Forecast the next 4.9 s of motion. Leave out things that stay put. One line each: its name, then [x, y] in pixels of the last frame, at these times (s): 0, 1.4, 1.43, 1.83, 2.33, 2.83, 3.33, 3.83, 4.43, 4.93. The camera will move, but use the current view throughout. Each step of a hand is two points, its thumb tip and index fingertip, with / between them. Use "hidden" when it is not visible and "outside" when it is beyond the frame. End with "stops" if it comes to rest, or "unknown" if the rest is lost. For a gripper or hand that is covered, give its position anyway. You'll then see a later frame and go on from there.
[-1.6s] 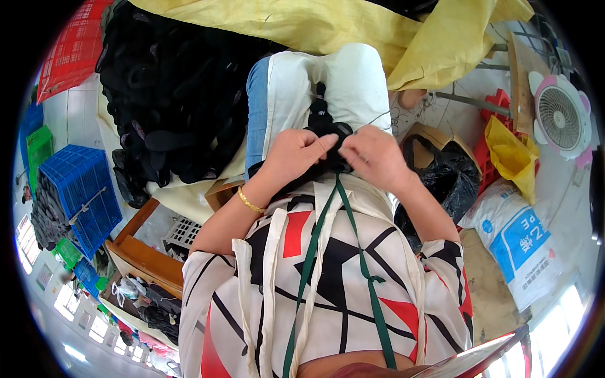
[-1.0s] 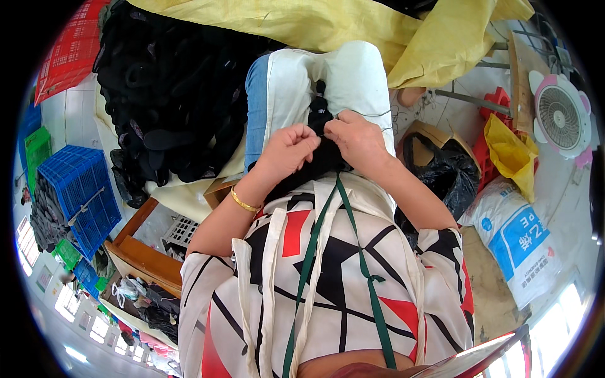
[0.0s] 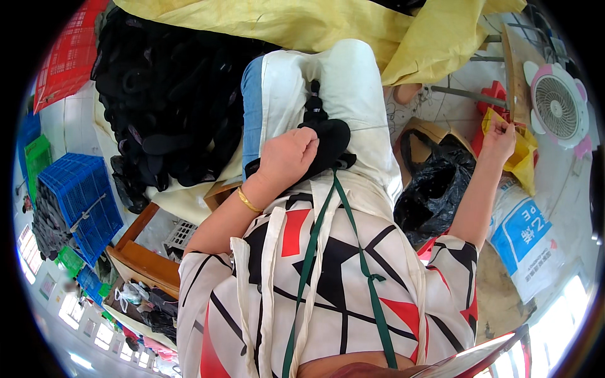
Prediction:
black cloth shoe with bow: [320, 151] [303, 153] [303, 154] [301, 154] [298, 162] [298, 162] [306, 166] [306, 129] [297, 137] outside
sewing needle with black thread: [493, 121] [340, 143] [338, 151] hidden hidden hidden [345, 133] [382, 101] [376, 64] [367, 26]
metal thread snips: hidden hidden hidden hidden [321, 127] [319, 125] [316, 145] [313, 165] stops
left hand: [315, 141]/[313, 139] [308, 120]/[308, 123] [308, 120]/[309, 123] [309, 118]/[309, 122] [310, 118]/[310, 122] [312, 118]/[312, 123] [318, 142]/[317, 135] [307, 154]/[303, 142] [288, 139]/[289, 143] [248, 140]/[248, 132]
right hand: [512, 124]/[508, 124] [338, 153]/[355, 146] [335, 162]/[354, 154] [339, 173]/[341, 164] [322, 135]/[334, 131] [319, 133]/[331, 130] [346, 144]/[350, 136] [384, 105]/[376, 102] [323, 130]/[331, 134] outside/[369, 12]

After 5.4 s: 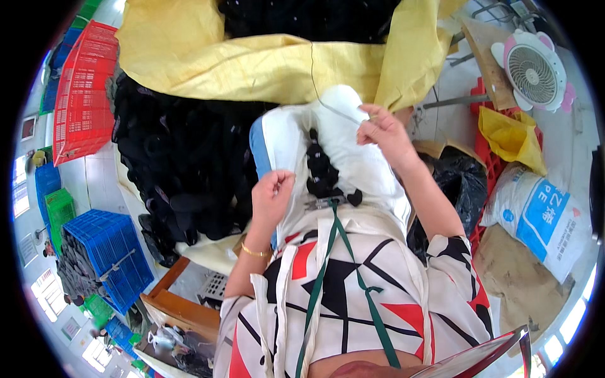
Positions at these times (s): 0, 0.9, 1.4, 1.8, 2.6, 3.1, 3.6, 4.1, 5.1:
small black fabric bow: [351, 198] [354, 197] [350, 174] [320, 165] [304, 180] [301, 189] [305, 199] [308, 201] [308, 207]
sewing needle with black thread: [365, 121] [361, 174] [360, 165] [333, 155] [318, 173] [312, 184] [314, 193] [316, 196] [317, 202]
left hand: [291, 179]/[290, 177] [257, 151]/[248, 160] [301, 170]/[292, 152] [318, 174]/[317, 173] [301, 191]/[300, 179] [300, 194]/[298, 184] [308, 208]/[306, 195] [311, 208]/[311, 197] [313, 214]/[314, 204]
right hand: [366, 123]/[361, 114] [356, 201]/[358, 190] [360, 176]/[358, 177] [334, 163]/[328, 166] [324, 174]/[320, 174] [325, 186]/[316, 183] [321, 194]/[316, 192] [320, 198]/[323, 202] [326, 203]/[323, 206]

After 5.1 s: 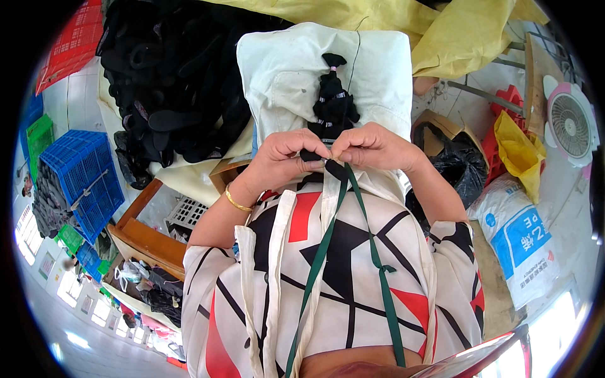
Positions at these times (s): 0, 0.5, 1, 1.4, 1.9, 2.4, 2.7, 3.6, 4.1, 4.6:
small black fabric bow: [324, 162] [327, 156] [308, 139] [317, 131] [310, 126] [307, 114] [342, 109] [382, 70] [380, 67] [323, 101]
sewing needle with black thread: [332, 154] [328, 146] [318, 141] [329, 132] [379, 138] [525, 138] [358, 108] [390, 81] [388, 83] [331, 108]
left hand: [322, 167]/[327, 156] [322, 159]/[325, 149] [320, 143]/[321, 133] [321, 137]/[321, 126] [310, 127]/[313, 116] [313, 117]/[310, 111] [330, 114]/[332, 111] [218, 47]/[219, 50] [261, 159]/[259, 144] [289, 127]/[290, 113]
right hand: [342, 159]/[337, 161] [330, 152]/[319, 132] [327, 154]/[320, 148] [343, 139]/[342, 129] [403, 128]/[393, 134] [527, 138]/[530, 135] [360, 111]/[359, 101] [392, 74]/[389, 74] [392, 75]/[390, 75] [330, 105]/[326, 102]

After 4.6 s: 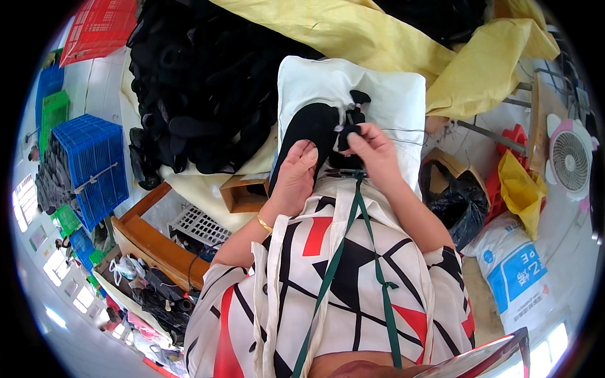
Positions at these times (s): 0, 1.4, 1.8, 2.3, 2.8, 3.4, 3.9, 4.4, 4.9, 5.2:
black cloth shoe: [304, 137] [302, 139] [302, 138] [302, 139] [303, 155] [304, 149] [306, 125] [351, 103] [361, 117] [361, 123]
small black fabric bow: [346, 132] [299, 154] hidden hidden hidden hidden [350, 116] hidden hidden hidden
sewing needle with black thread: [352, 140] [325, 145] [325, 143] [325, 145] hidden hidden hidden hidden hidden hidden
left hand: [312, 153]/[313, 139] [312, 142]/[310, 146] [310, 136]/[310, 137] [310, 136]/[311, 136] [324, 138]/[324, 142] [344, 141]/[337, 141] [350, 139]/[339, 130] [364, 133]/[361, 116] [368, 147]/[368, 129] [367, 155]/[367, 136]
right hand: [352, 136]/[348, 134] [330, 150]/[328, 149] [329, 147]/[328, 143] [329, 150]/[328, 144] [333, 128]/[332, 123] [338, 111]/[341, 115] [372, 107]/[372, 112] [489, 110]/[485, 111] [426, 121]/[422, 118] [438, 126]/[436, 120]

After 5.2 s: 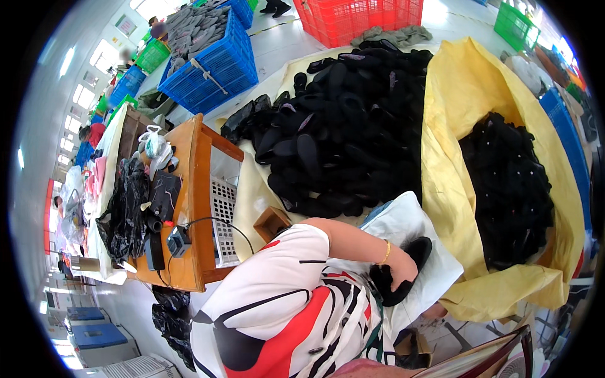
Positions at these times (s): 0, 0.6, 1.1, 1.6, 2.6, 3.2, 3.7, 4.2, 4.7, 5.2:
small black fabric bow: hidden hidden [386, 278] [384, 279] [387, 284] [390, 284] [386, 281] [382, 280] [375, 288] [373, 290]
sewing needle with black thread: hidden [454, 352] [400, 283] [392, 281] [390, 286] [392, 282] [399, 274] [389, 281] [420, 294] outside
left hand: [390, 290]/[399, 279] [391, 282]/[386, 271] [389, 270]/[388, 272] [389, 271]/[388, 274] [391, 281]/[389, 280] [390, 285]/[389, 283] [387, 283]/[386, 280] [381, 283]/[381, 279] [372, 289]/[379, 287] [370, 289]/[378, 288]
right hand: [443, 308]/[443, 304] [456, 352]/[459, 352] [400, 291]/[398, 287] [393, 290]/[393, 285] [391, 288]/[387, 288] [395, 283]/[399, 283] [404, 274]/[402, 278] [395, 284]/[395, 285] [432, 294]/[424, 294] outside

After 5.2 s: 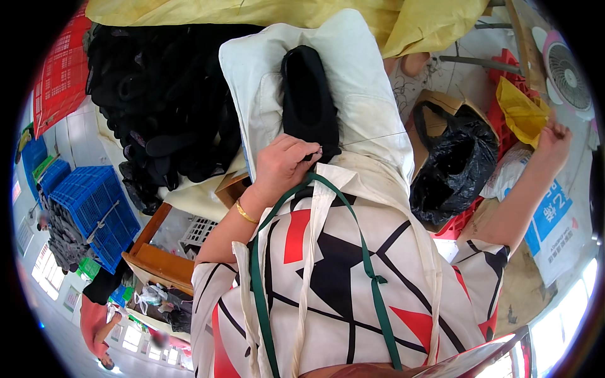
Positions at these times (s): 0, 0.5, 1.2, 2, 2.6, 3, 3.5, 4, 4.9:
black cloth shoe: [310, 102] [309, 102] [308, 100] [317, 105] [302, 100] [297, 93] [302, 93] stops
small black fabric bow: [317, 153] [316, 153] [318, 149] hidden hidden hidden hidden [303, 142] [307, 139]
sewing needle with black thread: [553, 126] [381, 110] [323, 136] hidden hidden hidden hidden [519, 30] [315, 139]
left hand: [315, 155]/[316, 148] [309, 158]/[313, 149] [309, 159]/[314, 147] [324, 162]/[326, 160] [320, 153]/[317, 148] [311, 133]/[309, 128] [305, 140]/[304, 138] [303, 143]/[302, 137] [300, 141]/[298, 136]
right hand: [567, 126]/[562, 131] [379, 102]/[372, 99] [337, 138]/[331, 134] [327, 137]/[327, 129] [321, 131]/[318, 124] [310, 89]/[313, 92] outside/[439, 12] [530, 24]/[525, 21] [326, 143]/[322, 140]

